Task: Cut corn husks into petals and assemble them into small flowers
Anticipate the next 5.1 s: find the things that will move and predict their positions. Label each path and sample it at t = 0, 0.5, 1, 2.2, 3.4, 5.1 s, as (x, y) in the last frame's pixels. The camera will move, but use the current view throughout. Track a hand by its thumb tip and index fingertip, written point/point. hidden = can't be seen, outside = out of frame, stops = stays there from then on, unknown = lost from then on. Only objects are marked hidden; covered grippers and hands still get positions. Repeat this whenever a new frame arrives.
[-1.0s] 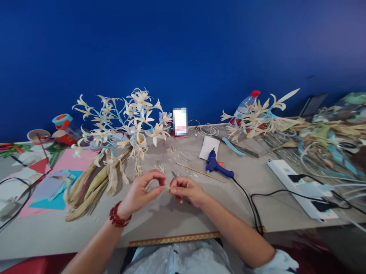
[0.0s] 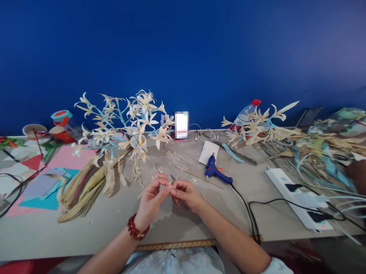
blue hot glue gun: (214, 170) (214, 170) (214, 170) (214, 170) (214, 170) (228, 162)
right hand: (171, 191)/(171, 193) (172, 188)/(172, 187) (176, 186)/(174, 186) (176, 188)/(178, 187) (176, 182)/(179, 181) (230, 161)/(224, 165)

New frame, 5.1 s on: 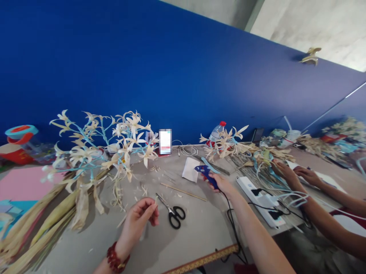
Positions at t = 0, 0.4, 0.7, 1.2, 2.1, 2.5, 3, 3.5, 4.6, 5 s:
blue hot glue gun: (207, 174) (208, 175) (175, 209) (173, 210) (172, 210) (172, 210) (172, 211) hidden (195, 179) (194, 182)
small corn husk petal: (156, 199) (154, 198) (152, 198) (152, 198) (153, 197) (152, 198) (152, 197) (153, 198) (153, 198) (144, 192)
left hand: (157, 204)/(156, 210) (153, 201)/(153, 207) (152, 200)/(152, 207) (152, 201)/(152, 208) (152, 202)/(152, 208) (153, 202)/(153, 208) (152, 201)/(152, 208) (152, 201)/(152, 208) (152, 202)/(152, 208) (146, 198)/(146, 201)
right hand: (209, 173)/(204, 177) (207, 186)/(202, 182) (178, 221)/(175, 215) (176, 222)/(174, 217) (178, 218)/(175, 210) (178, 218)/(176, 209) (178, 220)/(175, 213) unknown

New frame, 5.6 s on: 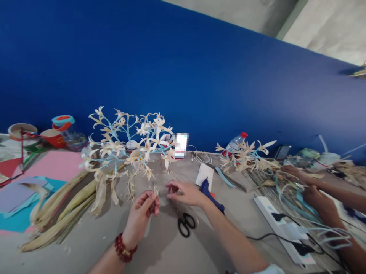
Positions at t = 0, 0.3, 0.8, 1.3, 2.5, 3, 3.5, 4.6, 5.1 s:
small corn husk petal: (156, 190) (155, 188) (156, 190) (163, 197) (160, 195) (165, 200) stops
left hand: (156, 195)/(155, 198) (156, 194)/(155, 198) (157, 194)/(156, 198) (162, 201)/(162, 206) (161, 199)/(160, 205) (164, 203)/(163, 208) (165, 204)/(164, 209) stops
right hand: (172, 194)/(169, 190) (235, 161)/(228, 159) (183, 186)/(178, 175) (168, 197)/(164, 197) (179, 178)/(179, 178) (177, 205)/(174, 201) (175, 203)/(174, 201) (172, 201)/(170, 201) (172, 201)/(170, 202)

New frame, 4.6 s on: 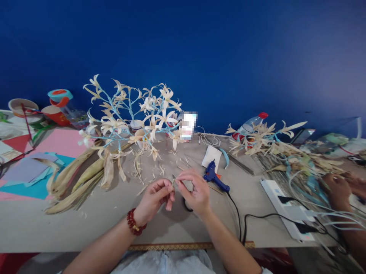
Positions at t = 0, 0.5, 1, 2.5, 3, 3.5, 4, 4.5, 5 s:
small corn husk petal: (173, 182) (174, 181) (174, 181) (172, 196) (161, 194) (149, 191) (165, 197) (186, 191) (176, 177)
left hand: (172, 185)/(170, 191) (172, 186)/(171, 191) (173, 186)/(171, 191) (160, 204)/(165, 202) unknown
right hand: (180, 182)/(178, 182) (180, 182)/(178, 183) (181, 183)/(179, 178) (210, 169)/(210, 166) (202, 174)/(204, 168) (241, 178)/(239, 178) (216, 187)/(213, 184) (195, 205)/(189, 195) (200, 194)/(198, 189)

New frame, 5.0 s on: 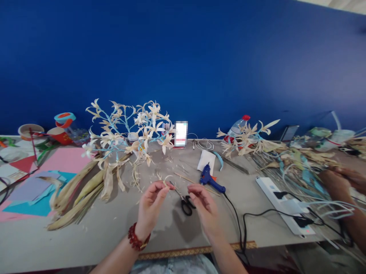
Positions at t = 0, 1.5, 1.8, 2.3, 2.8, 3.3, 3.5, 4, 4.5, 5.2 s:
blue hot glue gun: (209, 178) (207, 178) (208, 177) (221, 169) (189, 200) stops
right hand: (192, 193)/(190, 189) (212, 186)/(211, 172) (211, 183)/(209, 174) (218, 175)/(213, 175) (190, 209)/(187, 197) stops

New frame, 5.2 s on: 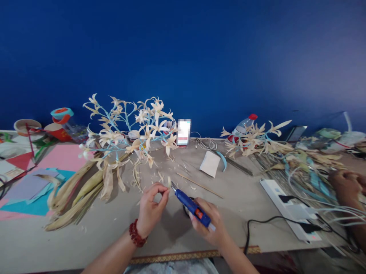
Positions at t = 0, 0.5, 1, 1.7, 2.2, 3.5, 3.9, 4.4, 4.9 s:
blue hot glue gun: (192, 206) (213, 176) (210, 178) stops
small corn husk petal: (169, 182) (170, 183) (175, 187) (180, 195) (183, 198) (186, 201) stops
left hand: (167, 191)/(169, 194) (168, 192)/(168, 195) (172, 194)/(172, 199) (177, 199)/(176, 203) (179, 203)/(179, 207) stops
right hand: (194, 215)/(192, 203) (215, 183)/(216, 177) (190, 189)/(185, 184) (186, 196)/(180, 192) (187, 201)/(183, 198) (189, 205)/(186, 201) stops

